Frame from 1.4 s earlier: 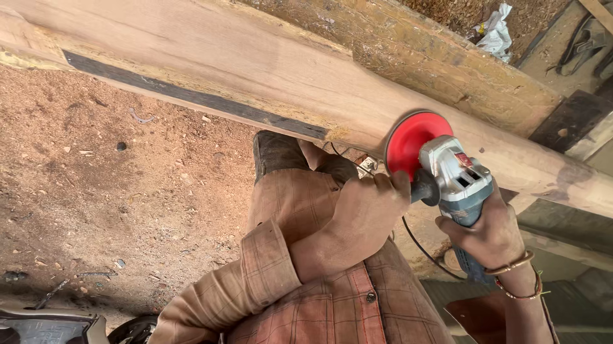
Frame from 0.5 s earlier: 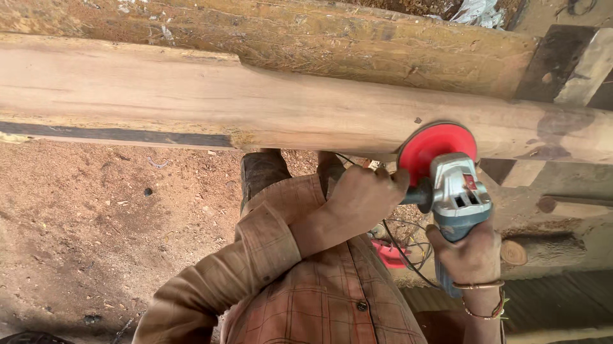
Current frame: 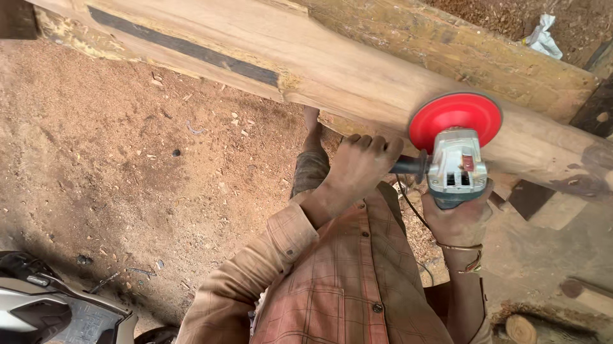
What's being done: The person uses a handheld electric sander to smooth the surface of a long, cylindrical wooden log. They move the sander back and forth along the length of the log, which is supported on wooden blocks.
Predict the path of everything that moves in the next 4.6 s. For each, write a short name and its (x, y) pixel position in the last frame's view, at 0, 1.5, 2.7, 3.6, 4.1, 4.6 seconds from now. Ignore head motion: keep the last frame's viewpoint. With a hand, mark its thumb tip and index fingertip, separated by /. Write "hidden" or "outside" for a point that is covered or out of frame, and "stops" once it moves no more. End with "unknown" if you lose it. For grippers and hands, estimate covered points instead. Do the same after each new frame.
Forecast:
angle grinder sander with red disc: (455, 162) (345, 147) (484, 178) (605, 254) (365, 154) (538, 252)
left hand: (388, 154)/(389, 148) (293, 166)/(286, 152) (416, 171)/(415, 164) (576, 221)/(582, 217) (335, 164)/(333, 162) (495, 232)/(508, 224)
right hand: (428, 188)/(469, 178) (347, 182)/(377, 155) (447, 205)/(490, 185) (548, 259)/(567, 258) (376, 189)/(410, 164) (504, 275)/(538, 264)

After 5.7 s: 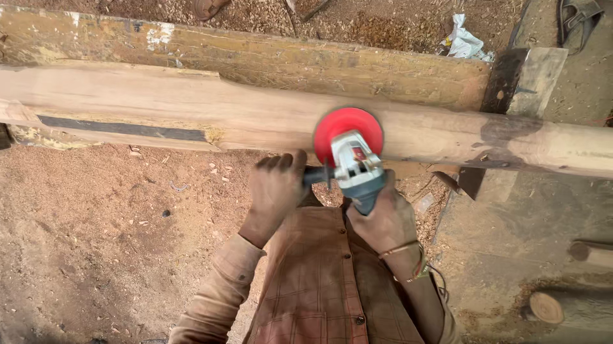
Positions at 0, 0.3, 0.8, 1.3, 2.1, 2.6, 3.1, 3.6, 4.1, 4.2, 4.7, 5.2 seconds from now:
angle grinder sander with red disc: (353, 160) (517, 192) (344, 155) (419, 201) (584, 190) (432, 183) (608, 200) (575, 195) (540, 193) (571, 197) (595, 209) (552, 216)
left hand: (310, 170)/(301, 158) (475, 165)/(470, 164) (302, 158)/(294, 163) (384, 199)/(379, 199) (547, 183)/(552, 169) (393, 206)/(390, 201) (564, 187)/(565, 180) (539, 192)/(539, 181) (502, 196)/(507, 190) (534, 198)/(544, 187) (567, 202)/(572, 196) (538, 223)/(544, 214)
right hand: (355, 202)/(383, 171) (476, 222)/(494, 220) (343, 197)/(373, 170) (417, 243)/(451, 213) (555, 228)/(583, 215) (453, 243)/(472, 204) (592, 244)/outside (560, 236)/(579, 224) (541, 238)/(567, 211) (561, 237)/(580, 220) (567, 245)/(586, 233) (522, 247)/(544, 228)

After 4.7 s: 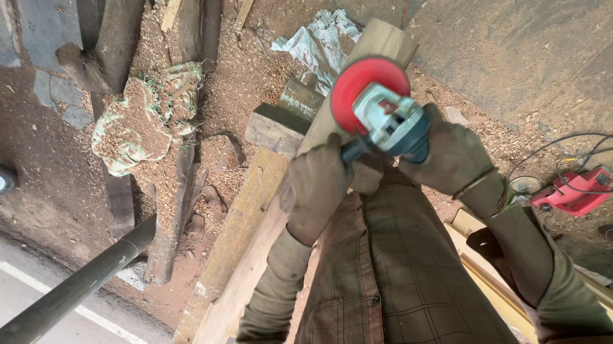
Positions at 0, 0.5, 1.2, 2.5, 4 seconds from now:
angle grinder sander with red disc: (385, 115) (370, 153) (359, 167) (341, 192) (351, 186)
left hand: (344, 153)/(337, 148) (342, 190)/(327, 190) (341, 200)/(328, 199) (322, 223)/(314, 212) (327, 226)/(319, 222)
right hand: (403, 162)/(423, 121) (384, 194)/(401, 147) (374, 200)/(387, 158) (363, 224)/(374, 178) (373, 224)/(388, 176)

